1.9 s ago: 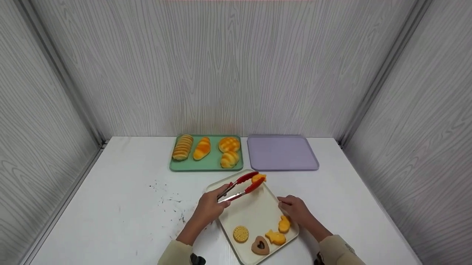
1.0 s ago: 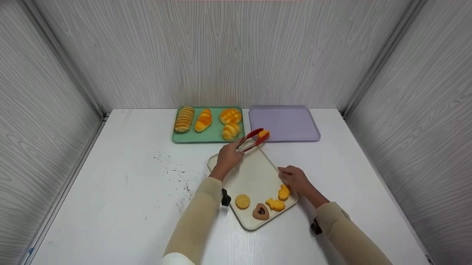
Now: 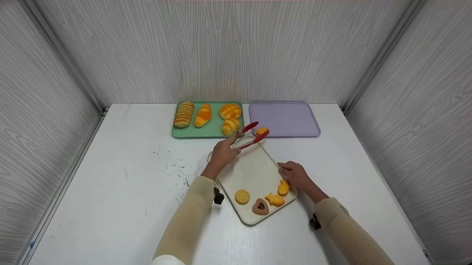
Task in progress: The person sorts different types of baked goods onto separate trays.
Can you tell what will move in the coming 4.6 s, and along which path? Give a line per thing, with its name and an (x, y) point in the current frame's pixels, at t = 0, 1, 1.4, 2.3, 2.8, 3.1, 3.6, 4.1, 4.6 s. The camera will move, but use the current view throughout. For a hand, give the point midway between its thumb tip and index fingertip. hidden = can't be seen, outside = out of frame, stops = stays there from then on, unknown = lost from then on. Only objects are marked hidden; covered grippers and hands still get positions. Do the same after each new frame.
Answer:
red-tipped metal tongs: (246, 138) (235, 177) (228, 196) (223, 202) (223, 197) (227, 190) (238, 171) (251, 152) (262, 143)
round yellow biscuit: (242, 197) (242, 197) (242, 197) (242, 197) (242, 191) (245, 184) (254, 165) (265, 145) (276, 137)
left hand: (235, 138) (221, 178) (214, 196) (209, 201) (210, 197) (213, 191) (225, 171) (238, 152) (250, 143)

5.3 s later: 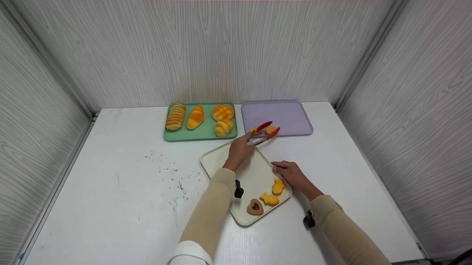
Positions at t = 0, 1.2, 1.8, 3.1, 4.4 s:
red-tipped metal tongs: (260, 135) (257, 149) (243, 181) (228, 209) (234, 187)
brown heart-shaped cookie: (255, 208) (255, 208) (255, 208) (255, 208) (259, 180)
left hand: (250, 134) (244, 148) (229, 181) (212, 208) (219, 187)

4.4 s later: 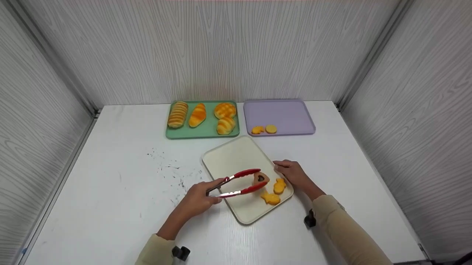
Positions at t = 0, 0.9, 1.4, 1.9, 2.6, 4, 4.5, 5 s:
red-tipped metal tongs: (236, 185) (268, 141) (272, 133) (273, 132) (271, 134) (247, 196) stops
brown heart-shaped cookie: (260, 179) (284, 134) (285, 126) stops
left hand: (220, 185) (256, 140) (261, 132) (262, 131) (258, 134) (232, 194) stops

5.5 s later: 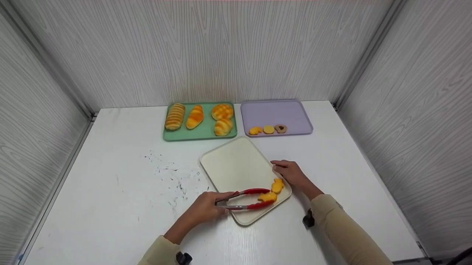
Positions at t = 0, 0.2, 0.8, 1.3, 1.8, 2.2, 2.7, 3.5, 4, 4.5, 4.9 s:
red-tipped metal tongs: (243, 200) (242, 198) (241, 183) (242, 152) (243, 132) (245, 126) (246, 123) (247, 150) (250, 176) (252, 195) (255, 193)
orange fish-shaped cookie: (268, 197) (266, 195) (264, 175) (259, 142) (255, 123) (254, 119) stops
left hand: (227, 197) (226, 196) (226, 181) (230, 153) (233, 134) (236, 127) (237, 124) (234, 152) (235, 178) (236, 194) (239, 192)

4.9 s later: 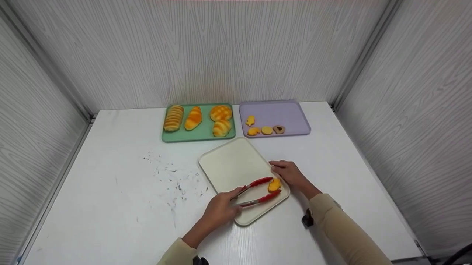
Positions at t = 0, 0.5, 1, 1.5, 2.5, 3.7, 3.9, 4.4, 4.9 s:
red-tipped metal tongs: (254, 194) (254, 193) (243, 187) (244, 161) (253, 127) (251, 122) (248, 121) (232, 138) (187, 160)
orange mitten-shaped cookie: (274, 185) (273, 184) (265, 175) (262, 150) (264, 120) stops
left hand: (238, 193) (238, 193) (228, 188) (230, 164) (243, 129) (242, 122) (239, 124) (220, 145) (179, 171)

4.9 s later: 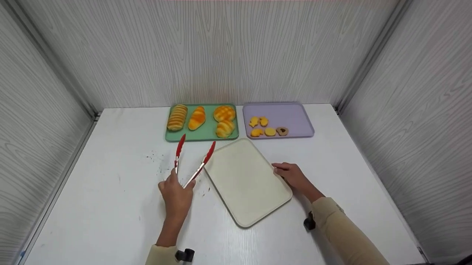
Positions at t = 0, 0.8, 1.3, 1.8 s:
red-tipped metal tongs: (190, 160) (177, 167) stops
left hand: (182, 170) (170, 176) stops

